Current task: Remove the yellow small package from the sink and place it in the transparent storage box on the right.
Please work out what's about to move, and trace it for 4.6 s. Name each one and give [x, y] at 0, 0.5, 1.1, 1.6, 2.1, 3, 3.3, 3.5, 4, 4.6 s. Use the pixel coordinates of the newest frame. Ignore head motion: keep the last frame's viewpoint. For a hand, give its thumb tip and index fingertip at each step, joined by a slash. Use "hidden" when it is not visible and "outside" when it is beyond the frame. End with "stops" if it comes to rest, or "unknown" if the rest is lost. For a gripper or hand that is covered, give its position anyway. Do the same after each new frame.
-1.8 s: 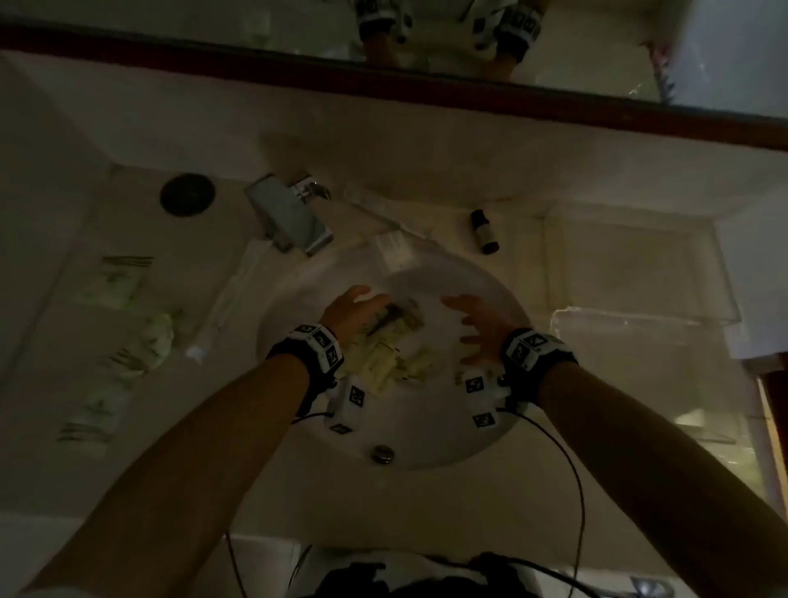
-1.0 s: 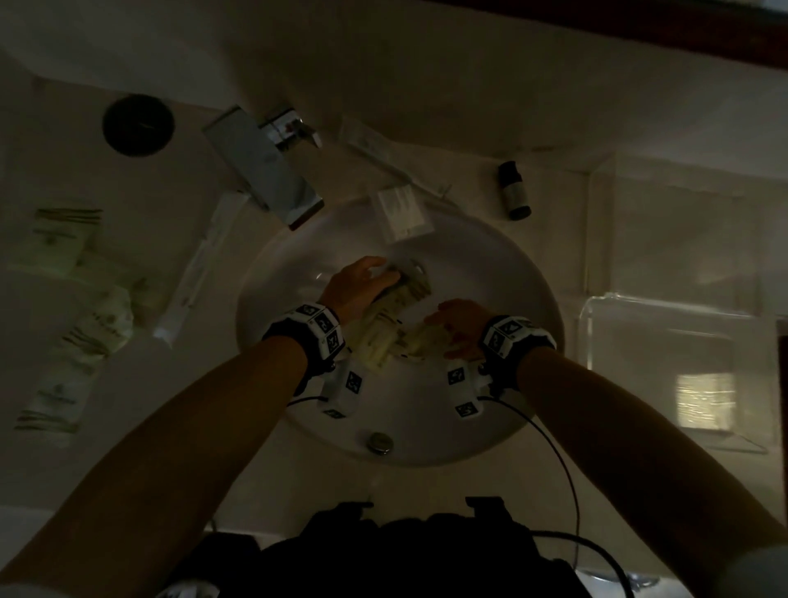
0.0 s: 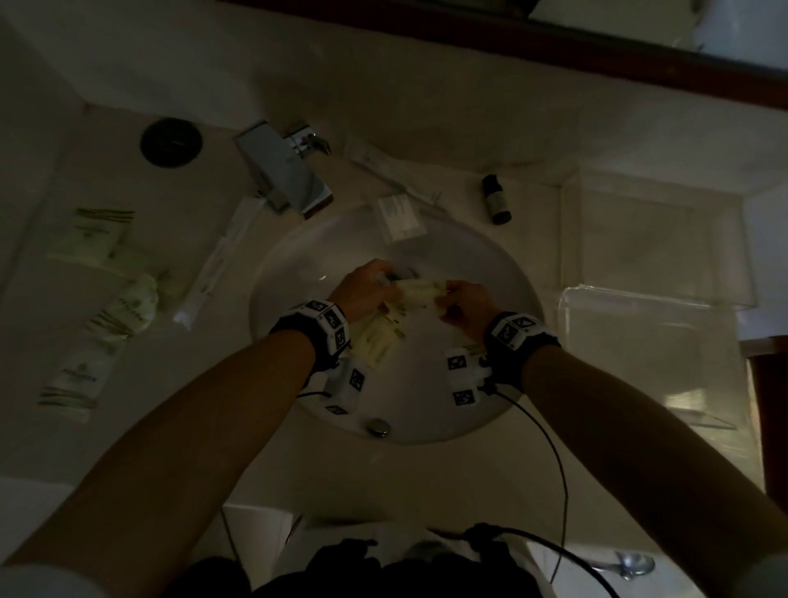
yellow striped sachet: [421, 293] [425, 288] [397, 303] [362, 291] [351, 283] [347, 291] [351, 292] [356, 287] [402, 269] [470, 266]
yellow striped sachet: [378, 342] [378, 342] [378, 342] [378, 342] [378, 342] [350, 343] [356, 335] [369, 326] [420, 298] [483, 300]
left hand: [404, 291]/[396, 272] [405, 304]/[394, 260] [392, 300]/[389, 291] [349, 291]/[341, 297] [335, 281]/[328, 288] [329, 289]/[320, 293] [334, 293]/[324, 298] [349, 291]/[329, 293] [399, 284]/[386, 292] [457, 282]/[443, 282]
right hand: [437, 305]/[434, 291] [449, 296]/[453, 283] [405, 298]/[406, 289] [392, 304]/[390, 304] [389, 325]/[396, 318] [368, 337]/[376, 343] [381, 332]/[378, 336] [401, 315]/[398, 320] [447, 295]/[447, 297] [492, 287]/[500, 290]

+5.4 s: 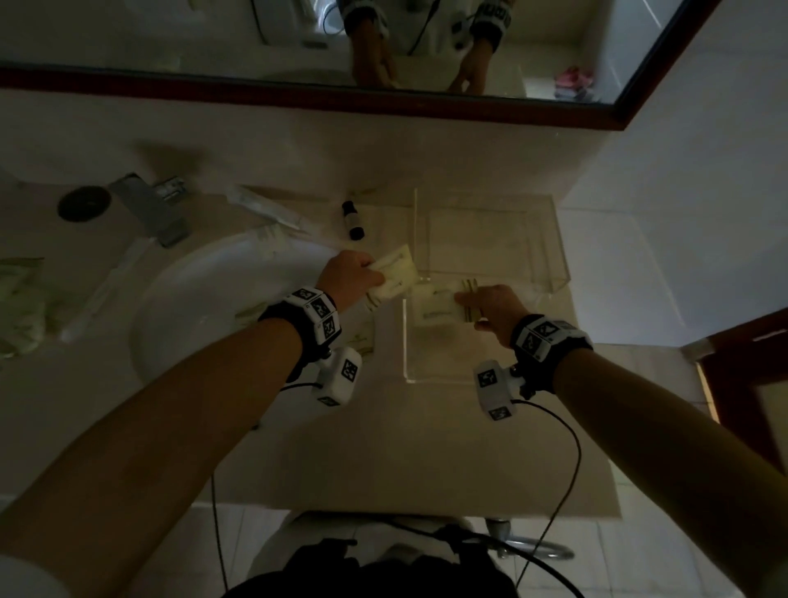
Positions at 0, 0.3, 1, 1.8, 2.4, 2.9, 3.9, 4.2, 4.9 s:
yellow striped sachet: [392, 274] [402, 277] [408, 268] [445, 315] [449, 349] [443, 348] [440, 340] stops
left hand: [383, 279]/[375, 284] [391, 283]/[384, 286] [397, 273]/[391, 278] [441, 310]/[432, 309] [435, 331]/[446, 313] [422, 335]/[445, 310] [421, 311]/[422, 277] [345, 291]/[339, 263] [253, 287]/[244, 275]
right hand: [454, 294]/[462, 299] [461, 304]/[470, 311] [462, 308]/[472, 318] [462, 310]/[465, 309] [460, 340]/[485, 354] [457, 341]/[480, 352] [440, 310]/[448, 279] [383, 288]/[395, 259] [289, 293]/[310, 280]

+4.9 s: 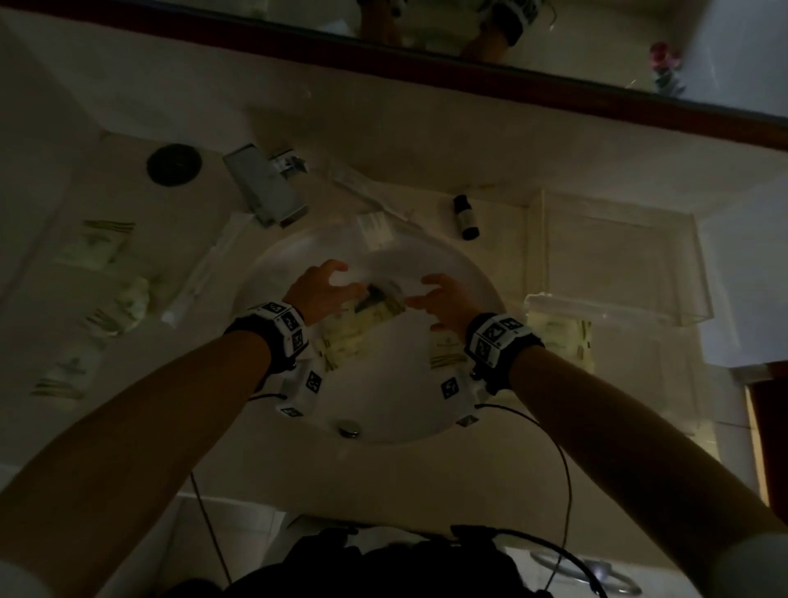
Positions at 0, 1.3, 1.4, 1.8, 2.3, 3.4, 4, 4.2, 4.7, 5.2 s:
yellow striped sachet: [345, 327] [346, 292] [354, 291] [372, 287] [362, 303] [321, 278] [322, 285] [328, 290] [357, 290] [410, 298]
yellow striped sachet: [339, 349] [339, 349] [339, 349] [339, 349] [339, 349] [340, 350] [344, 351] [351, 341] [375, 316] [417, 320]
left hand: [364, 285]/[348, 268] [342, 312]/[337, 313] [349, 313]/[342, 311] [369, 304]/[365, 306] [352, 303]/[345, 314] [316, 282]/[303, 292] [317, 287]/[308, 295] [321, 293]/[316, 295] [354, 296]/[345, 301] [408, 306]/[390, 308]
right hand: [404, 298]/[419, 282] [382, 312]/[392, 313] [381, 311]/[392, 308] [384, 308]/[387, 301] [368, 306]/[371, 302] [352, 350]/[344, 319] [359, 348]/[359, 332] [356, 338]/[362, 333] [386, 309]/[385, 308] [430, 309]/[430, 303]

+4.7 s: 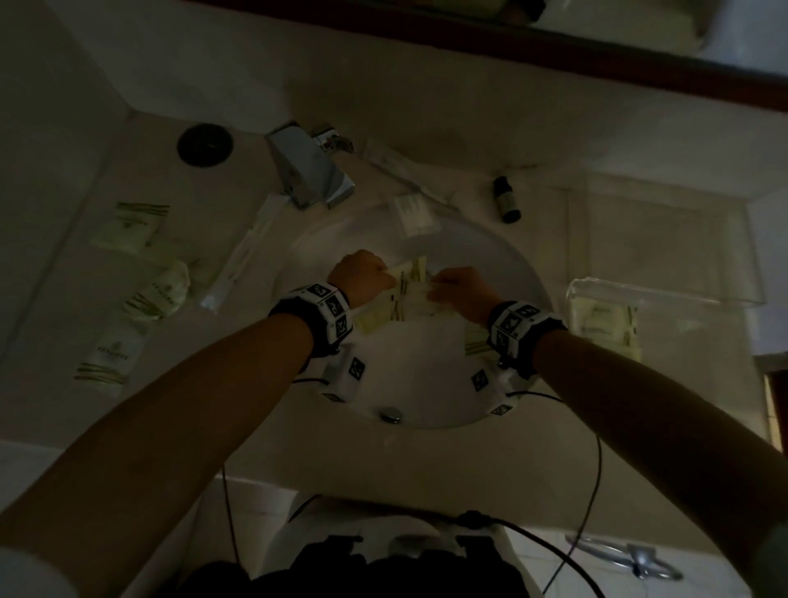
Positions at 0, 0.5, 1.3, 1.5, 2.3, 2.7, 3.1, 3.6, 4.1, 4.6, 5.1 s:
yellow striped sachet: [405, 274] [457, 276] [601, 292] [638, 297] [651, 318] [662, 328] [678, 332] [673, 333] [655, 333] stops
yellow striped sachet: [416, 301] [462, 303] [603, 320] [632, 332] [674, 379] stops
left hand: [396, 281]/[384, 286] [455, 291]/[434, 293] [594, 308]/[588, 304] [628, 321]/[612, 307] [650, 329]/[643, 305] [668, 341]/[657, 321] [664, 338]/[662, 314] [643, 337]/[647, 321] [629, 347]/[631, 324] [623, 354]/[626, 326] [632, 347]/[634, 320]
right hand: [428, 294]/[427, 292] [478, 293]/[477, 288] [629, 317]/[632, 309] [668, 330]/[662, 306] [689, 369]/[693, 363] [698, 343]/[690, 322] [717, 335]/[711, 334] [717, 343]/[728, 316] [681, 342]/[677, 325] [663, 367]/[657, 319] [660, 358]/[658, 315]

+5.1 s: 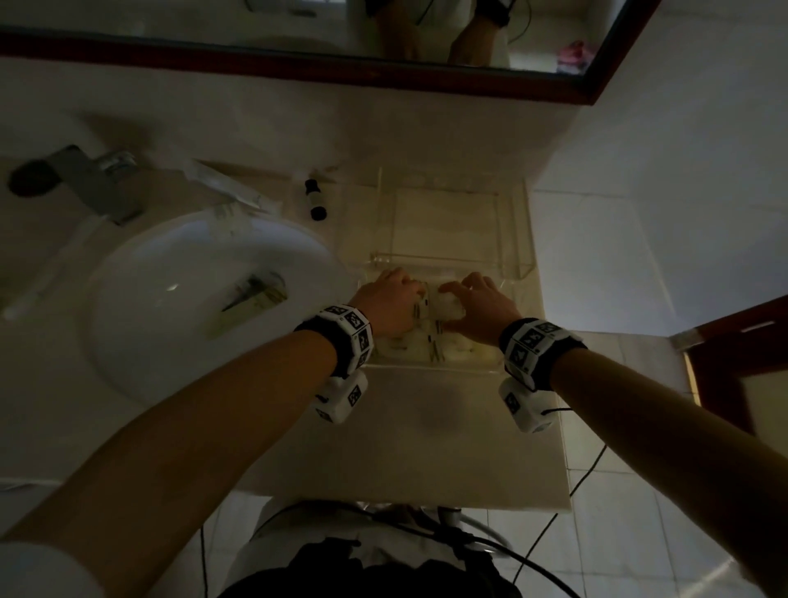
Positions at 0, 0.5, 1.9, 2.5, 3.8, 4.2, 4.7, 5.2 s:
narrow pale yellow packet: [246, 311] hidden [260, 302] [262, 306] [275, 289] [334, 286] [409, 331] [418, 337]
left hand: [411, 316]/[420, 293] [321, 277]/[318, 270] [237, 308]/[237, 301] [237, 316]/[236, 315] [249, 284]/[260, 282] [304, 281]/[319, 273] [376, 321]/[392, 318] [382, 330]/[396, 335]
right hand: [440, 324]/[442, 286] [362, 302]/[367, 265] [261, 302]/[284, 286] [263, 304]/[287, 291] [290, 275]/[291, 280] [364, 277]/[355, 277] [439, 322]/[434, 321] [441, 339]/[443, 340]

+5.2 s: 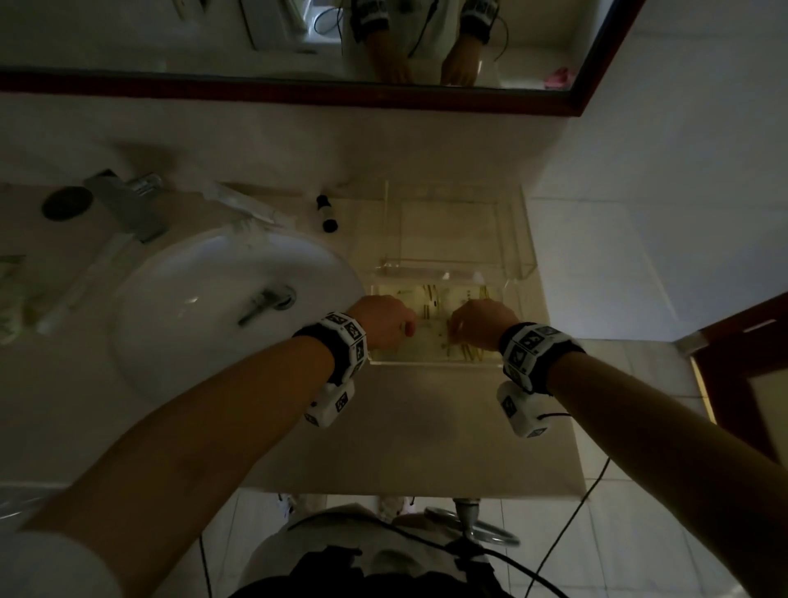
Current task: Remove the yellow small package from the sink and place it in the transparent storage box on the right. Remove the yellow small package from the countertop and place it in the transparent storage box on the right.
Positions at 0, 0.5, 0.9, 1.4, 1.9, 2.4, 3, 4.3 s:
left hand: [395, 329]/[409, 334] [399, 320]/[402, 291] [349, 288]/[344, 259] [250, 272]/[242, 244] [115, 299]/[104, 275] [30, 308]/[16, 290] [1, 301]/outside outside
right hand: [452, 335]/[453, 337] [428, 320]/[430, 301] [377, 295]/[380, 251] [284, 287]/[293, 239] [163, 309]/[170, 262] [89, 316]/[96, 272] [40, 296]/[47, 264] [42, 273]/[44, 272]

